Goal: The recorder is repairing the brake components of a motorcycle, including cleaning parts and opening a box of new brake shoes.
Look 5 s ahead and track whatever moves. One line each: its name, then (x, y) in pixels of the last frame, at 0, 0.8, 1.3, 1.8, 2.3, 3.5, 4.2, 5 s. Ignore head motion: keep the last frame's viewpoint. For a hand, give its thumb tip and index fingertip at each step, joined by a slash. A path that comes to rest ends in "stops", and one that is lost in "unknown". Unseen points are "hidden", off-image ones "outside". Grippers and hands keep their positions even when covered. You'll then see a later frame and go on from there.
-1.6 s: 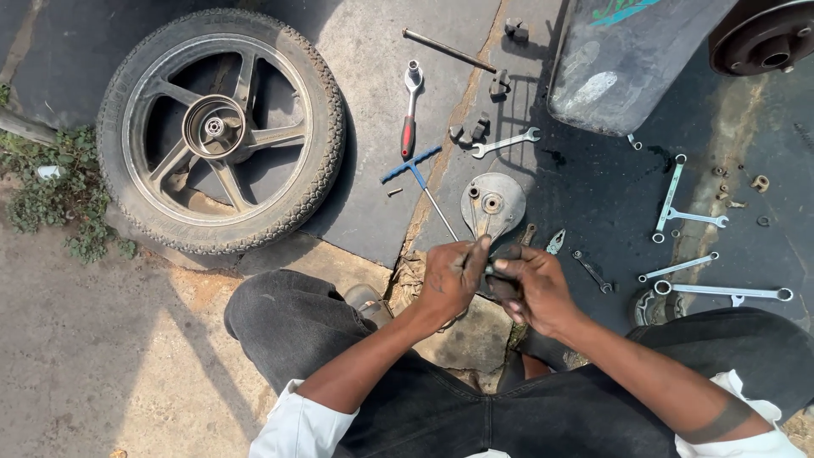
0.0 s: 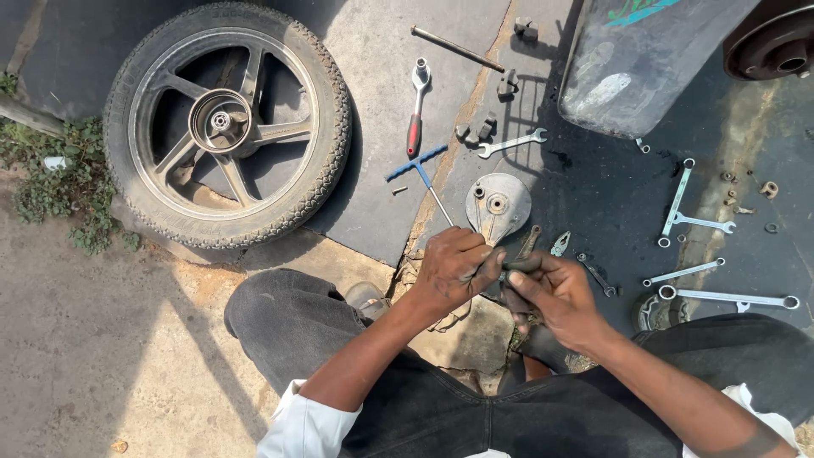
metal brake cam shaft: (504, 271) (500, 271) (490, 268) (507, 263) (487, 260) (495, 291) (499, 272) (491, 274)
small piece of sandpaper: (516, 294) (524, 246) (522, 265) (521, 281) hidden hidden (501, 294) (504, 294)
left hand: (503, 248)/(478, 266) (490, 239)/(475, 261) (490, 235)/(478, 274) (500, 275)/(500, 248) (485, 255)/(481, 249) (501, 278)/(500, 293) (498, 276)/(495, 271) (492, 269)/(486, 260)
right hand: (518, 274)/(512, 277) (535, 258)/(538, 236) (496, 285)/(500, 263) (525, 269)/(515, 261) (503, 275)/(497, 263) (508, 300)/(507, 286) (508, 287)/(506, 274) (500, 277)/(497, 274)

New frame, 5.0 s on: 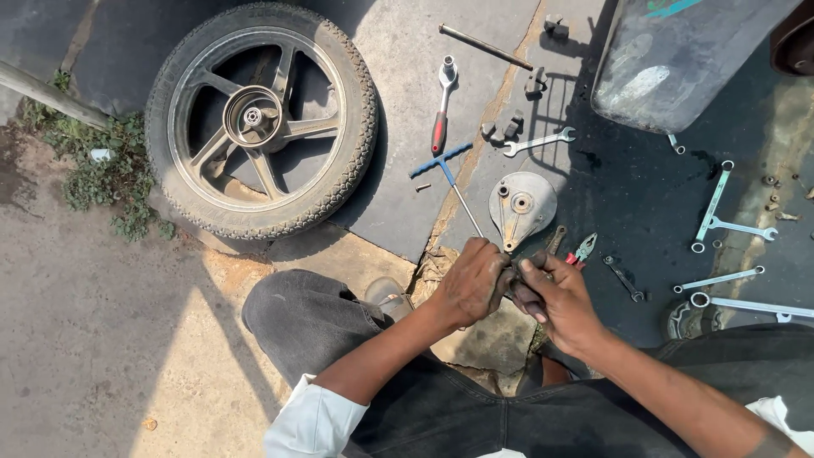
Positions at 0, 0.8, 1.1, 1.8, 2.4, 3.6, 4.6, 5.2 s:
metal brake cam shaft: (511, 271) (510, 261) (506, 266) (510, 264) (511, 263) (513, 255) (514, 264) (505, 265)
small piece of sandpaper: (525, 291) (523, 278) (534, 266) (558, 238) (526, 269) (532, 272) (528, 268) (524, 276)
left hand: (512, 266)/(506, 257) (515, 257)/(504, 256) (508, 252)/(502, 271) (494, 245)/(498, 272) (509, 252)/(498, 268) (516, 265)/(513, 239) (512, 254)/(510, 264) (505, 257)/(501, 265)
right hand: (522, 274)/(518, 271) (526, 263)/(521, 262) (518, 269)/(512, 265) (577, 228)/(570, 222) (518, 281)/(519, 260) (535, 263)/(526, 257) (523, 272)/(519, 264) (516, 282)/(509, 271)

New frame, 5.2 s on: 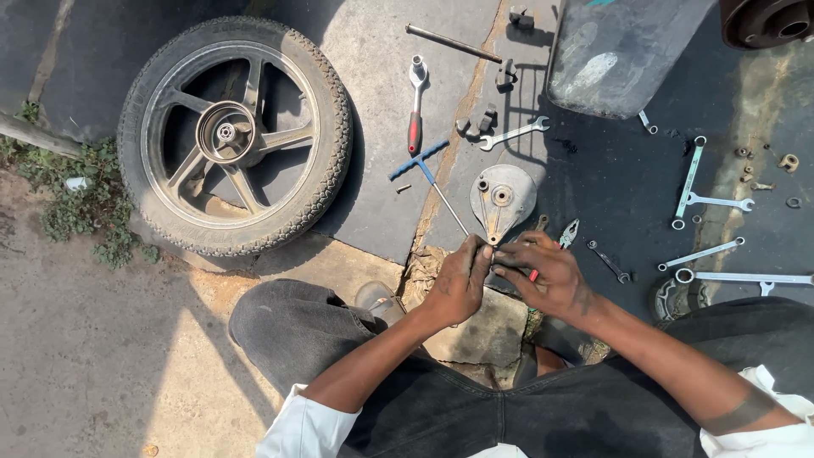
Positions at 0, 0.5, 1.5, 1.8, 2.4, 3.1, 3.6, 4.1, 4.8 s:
metal brake cam shaft: (492, 260) (495, 256) (493, 250) (480, 226) (471, 187) hidden hidden hidden hidden
small piece of sandpaper: (509, 270) (507, 276) (511, 245) (512, 239) (486, 218) (458, 195) stops
dirty beige rag: (426, 271) (426, 271) (426, 271) (426, 271) (436, 291) (535, 230) (493, 290) (511, 313) (509, 249)
left hand: (492, 252)/(489, 260) (495, 255)/(490, 247) (484, 238)/(481, 251) (457, 215)/(460, 231) (448, 182)/(448, 198) (492, 244)/(483, 236) (467, 251)/(490, 232) (495, 265)/(496, 250) (476, 235)/(466, 241)
right hand: (504, 277)/(497, 265) (508, 263)/(503, 254) (510, 265)/(511, 248) (504, 239)/(510, 231) (467, 290)/(477, 273) (520, 250)/(517, 252) (527, 247)/(507, 236) (501, 277)/(491, 257) (507, 255)/(501, 241)

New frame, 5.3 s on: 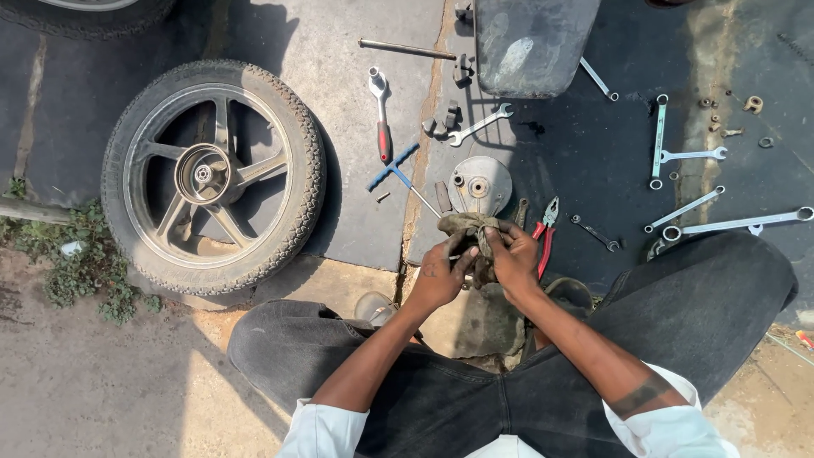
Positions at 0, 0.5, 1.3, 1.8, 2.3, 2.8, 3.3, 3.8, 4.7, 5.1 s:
metal brake cam shaft: hidden hidden (659, 335) (758, 273) (484, 194) (378, 270) (377, 244) (386, 239) (389, 230) (389, 229)
dirty beige rag: (476, 242) (680, 187) (698, 378) outside (589, 227) (366, 296) (326, 283) stops
orange oil can: hidden (696, 339) (696, 339) (739, 318) outside (448, 262) (458, 277) (451, 295) (452, 304) (450, 304)
left hand: (478, 249)/(468, 235) (606, 235)/(643, 198) (662, 340)/(659, 324) (768, 288)/(758, 263) (496, 208)/(487, 178) (389, 266)/(378, 264) (368, 243)/(369, 244) (373, 240)/(381, 241) (381, 239)/(381, 233) (382, 240)/(381, 234)
right hand: (485, 232)/(482, 225) (609, 236)/(600, 204) (661, 349)/(650, 335) (741, 314)/(720, 296) (812, 185)/(781, 147) (470, 259)/(466, 260) (476, 280)/(474, 290) (472, 295)/(466, 298) (468, 301)/(462, 307) (467, 302)/(460, 309)

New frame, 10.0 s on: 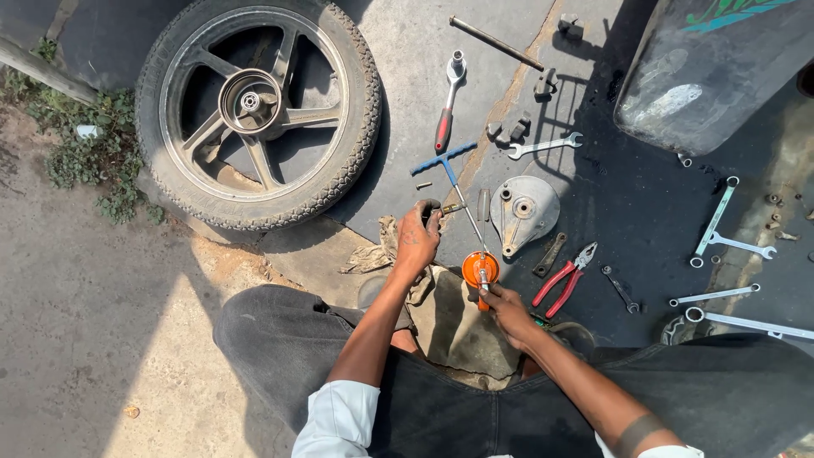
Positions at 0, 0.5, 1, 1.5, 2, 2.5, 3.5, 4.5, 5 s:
metal brake cam shaft: (448, 209) (483, 224) (530, 241) (565, 254) (692, 242) outside (702, 300) (532, 248) (532, 233)
orange oil can: (480, 271) (474, 255) (474, 255) (474, 255) (474, 255) (474, 255) hidden hidden (478, 276)
round metal brake backing plate: (524, 210) (524, 210) (524, 210) (524, 210) (524, 210) (526, 195) (508, 281) (448, 238) (447, 228)
left hand: (438, 213)/(435, 206) (454, 233)/(461, 222) (496, 245)/(490, 246) (527, 251)/(513, 247) (563, 221)/(516, 185) (556, 207)/(502, 164) (439, 252)/(506, 247) (391, 230)/(444, 208) (408, 237)/(443, 210)
right hand: (482, 291)/(472, 290) (491, 252)/(509, 223) (500, 263)/(505, 249) (520, 272)/(525, 255) (615, 262)/(629, 251) (722, 272)/(754, 253) (636, 275)/(663, 254) (530, 244)/(536, 238) (470, 260)/(467, 261)

